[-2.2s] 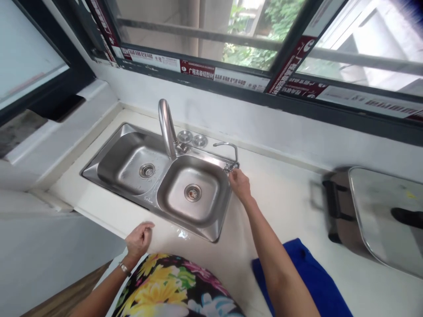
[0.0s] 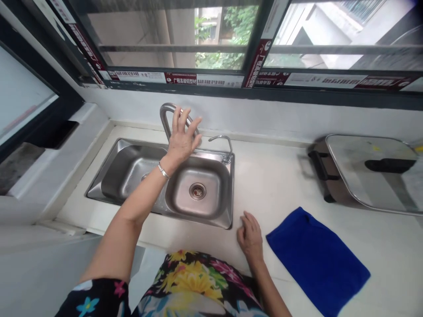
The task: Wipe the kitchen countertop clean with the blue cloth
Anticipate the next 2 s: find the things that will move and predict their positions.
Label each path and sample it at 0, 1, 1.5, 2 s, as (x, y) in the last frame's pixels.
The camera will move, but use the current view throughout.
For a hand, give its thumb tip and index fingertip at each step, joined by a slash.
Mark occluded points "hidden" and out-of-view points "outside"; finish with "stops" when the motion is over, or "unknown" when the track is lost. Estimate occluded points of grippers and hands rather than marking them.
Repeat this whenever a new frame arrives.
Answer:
left hand: (202, 135)/(200, 119) (183, 149)/(182, 146) (183, 146)/(182, 149) (186, 148)/(184, 150)

